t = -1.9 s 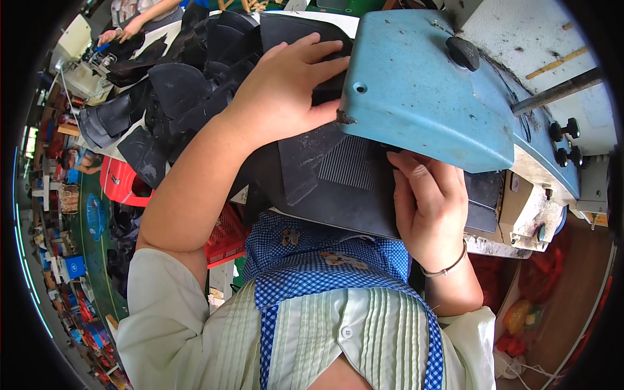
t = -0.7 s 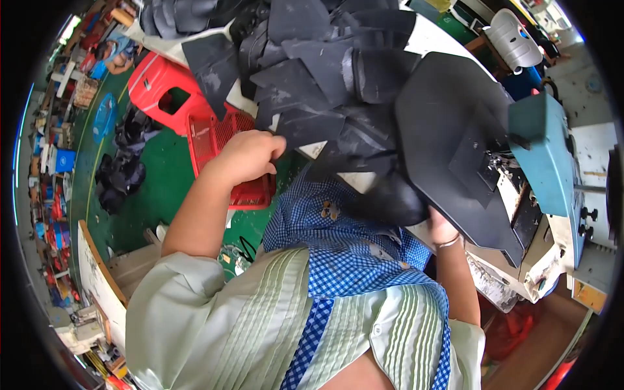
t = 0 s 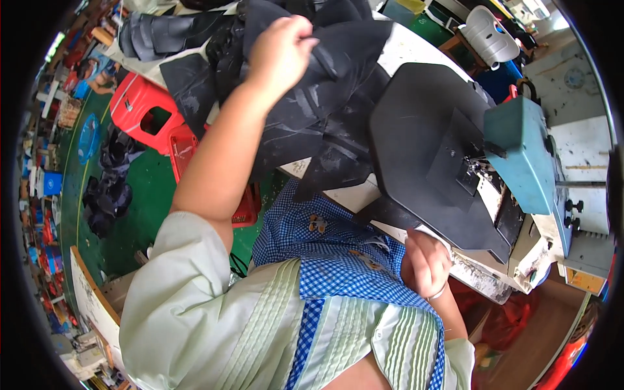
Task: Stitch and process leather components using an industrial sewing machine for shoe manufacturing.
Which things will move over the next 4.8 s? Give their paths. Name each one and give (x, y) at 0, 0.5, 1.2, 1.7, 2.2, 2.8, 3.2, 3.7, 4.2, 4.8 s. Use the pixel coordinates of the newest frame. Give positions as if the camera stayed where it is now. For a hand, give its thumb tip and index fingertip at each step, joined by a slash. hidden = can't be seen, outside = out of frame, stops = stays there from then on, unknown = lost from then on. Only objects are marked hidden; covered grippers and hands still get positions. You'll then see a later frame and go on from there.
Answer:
black leather shoe upper: (327, 60) (373, 233) (415, 218) (415, 211) (415, 205) (411, 196) (410, 195) (408, 194) (412, 191) (413, 198)
left hand: (315, 45)/(307, 36) (351, 219)/(380, 117) (416, 202)/(443, 175) (427, 188)/(448, 167) (434, 181)/(456, 162) (436, 166)/(456, 157) (431, 172)/(452, 155) (433, 174)/(455, 164) (434, 179)/(453, 165) (441, 188)/(449, 181)
right hand: (408, 242)/(410, 236) (439, 229)/(446, 207) (452, 215)/(456, 198) (456, 205)/(461, 193) (461, 204)/(464, 190) stops

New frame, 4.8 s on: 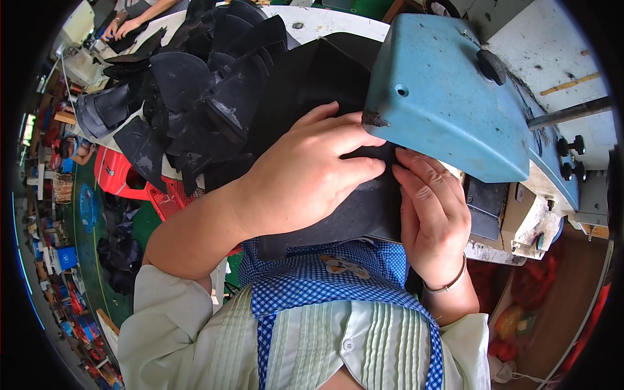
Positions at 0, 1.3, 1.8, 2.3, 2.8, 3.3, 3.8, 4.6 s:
black leather shoe upper: (336, 200) (336, 191) (328, 157) (300, 198) (361, 208) hidden hidden hidden
black leather shoe upper: (232, 99) (232, 99) (232, 99) (232, 99) (236, 101) (281, 246) (350, 225) (345, 211)
left hand: (363, 181)/(374, 168) (374, 179)/(383, 122) (375, 141)/(380, 97) (255, 189)/(255, 164) (238, 108)/(214, 90) (260, 238)/(267, 145) (348, 193)/(373, 156) (353, 165)/(372, 135)
right hand: (410, 188)/(401, 171) (406, 190)/(401, 151) (415, 185)/(406, 152) (344, 253)/(323, 231) (410, 206)/(403, 194) (368, 249)/(366, 241) (403, 201)/(387, 167) (405, 195)/(392, 166)

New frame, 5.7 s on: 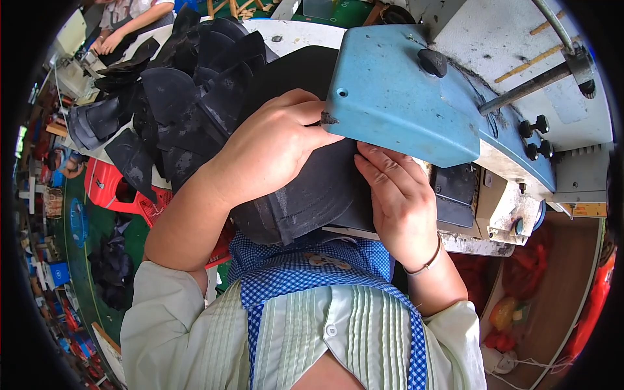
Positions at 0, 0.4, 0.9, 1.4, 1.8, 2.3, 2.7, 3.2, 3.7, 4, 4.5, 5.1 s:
black leather shoe upper: (302, 195) (304, 195) (303, 197) (306, 195) (309, 196) (323, 198) (305, 212) (299, 207) (301, 192) (300, 172) (297, 212) (292, 200)
left hand: (317, 141)/(342, 130) (323, 156)/(335, 136) (321, 162)/(329, 131) (317, 163)/(339, 145) (317, 168)/(340, 145) (328, 165)/(345, 153) (334, 169)/(345, 157) (346, 180)/(348, 141) (343, 165)/(346, 125) (342, 145)/(341, 109) (291, 174)/(301, 152) (157, 88)/(163, 95)
right hand: (377, 182)/(362, 158) (377, 180)/(363, 159) (380, 181)/(364, 158) (381, 181)/(365, 158) (381, 182)/(364, 159) (381, 183)/(367, 160) (386, 178)/(369, 151) (385, 175)/(366, 144) (384, 175)/(363, 144) (385, 176)/(365, 147) (349, 236)/(321, 173) (342, 242)/(313, 217)

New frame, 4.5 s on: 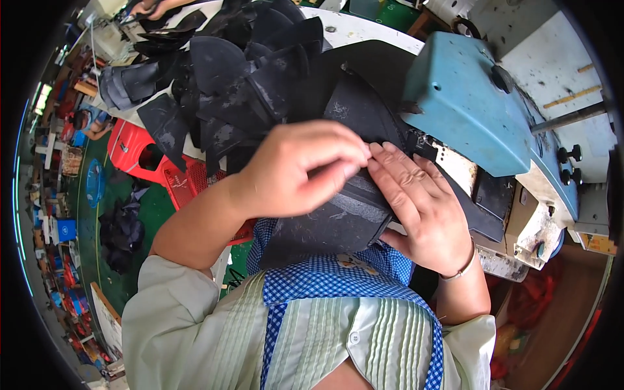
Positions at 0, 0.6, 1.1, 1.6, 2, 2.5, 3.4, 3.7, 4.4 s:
black leather shoe upper: (346, 200) (339, 187) (372, 203) hidden hidden hidden hidden hidden hidden
black leather shoe upper: (261, 93) (251, 96) (273, 90) (244, 123) (356, 208) (361, 209) (366, 206) (361, 196) (353, 189)
left hand: (346, 161)/(359, 140) (205, 56)/(210, 65) (266, 96)/(252, 89) (192, 116)/(211, 50) (332, 181)/(376, 156) (373, 167)/(391, 141) (377, 160)/(396, 133) (374, 151)/(390, 129) (378, 144)/(394, 129)
right hand: (388, 232)/(376, 164) (379, 238)/(358, 208) (418, 210)/(410, 195) (396, 231)/(404, 264) (413, 209)/(406, 169) (420, 183)/(409, 155) unknown

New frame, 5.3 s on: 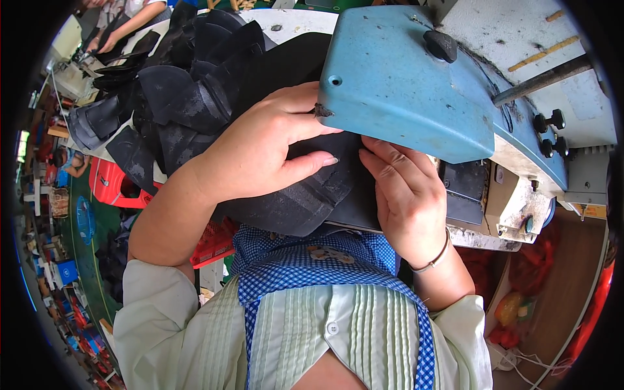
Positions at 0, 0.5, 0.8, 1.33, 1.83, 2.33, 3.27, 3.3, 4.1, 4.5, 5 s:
black leather shoe upper: (307, 195) (308, 197) (314, 196) (312, 205) (300, 201) (301, 186) (287, 170) (287, 171) (340, 206) (314, 219) hidden
black leather shoe upper: (207, 96) (207, 96) (207, 96) (207, 96) (207, 96) (207, 96) hidden hidden (202, 95) (187, 91) (239, 270)
left hand: (321, 162)/(337, 130) (325, 174)/(345, 147) (327, 171)/(339, 158) (338, 178)/(347, 155) (343, 170)/(354, 132) (346, 160)/(344, 120) (247, 58)/(249, 52) (250, 57)/(251, 53) (230, 110)/(217, 97) (189, 70)/(182, 65) (227, 247)/(257, 112)
right hand: (384, 175)/(367, 154) (385, 174)/(368, 154) (385, 173)/(368, 153) (387, 169)/(372, 146) (389, 167)/(371, 137) (384, 170)/(372, 141) (353, 231)/(325, 167) (353, 230)/(326, 167) (391, 204)/(376, 192) (379, 238)/(367, 235) (353, 232)/(332, 202)

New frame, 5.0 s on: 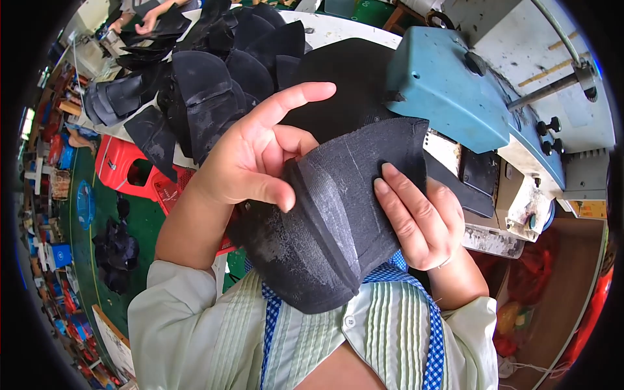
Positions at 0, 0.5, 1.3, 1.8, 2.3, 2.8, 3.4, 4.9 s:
black leather shoe upper: (327, 214) (350, 201) (364, 191) (359, 187) (350, 179) (348, 174) (348, 174) (345, 180)
left hand: (291, 207)/(324, 94) (358, 179)/(368, 144) (373, 163)/(383, 136) (371, 155)/(388, 126) (368, 140)/(383, 121) (369, 143)/(385, 118) (363, 150)/(384, 130) (382, 162)/(389, 132)
right hand: (392, 211)/(381, 179) (404, 184)/(395, 150) (412, 167)/(401, 143) (411, 166)/(403, 148) (412, 162)/(405, 147) (414, 164)/(406, 146) (416, 165)/(405, 145) (415, 162)/(408, 141)

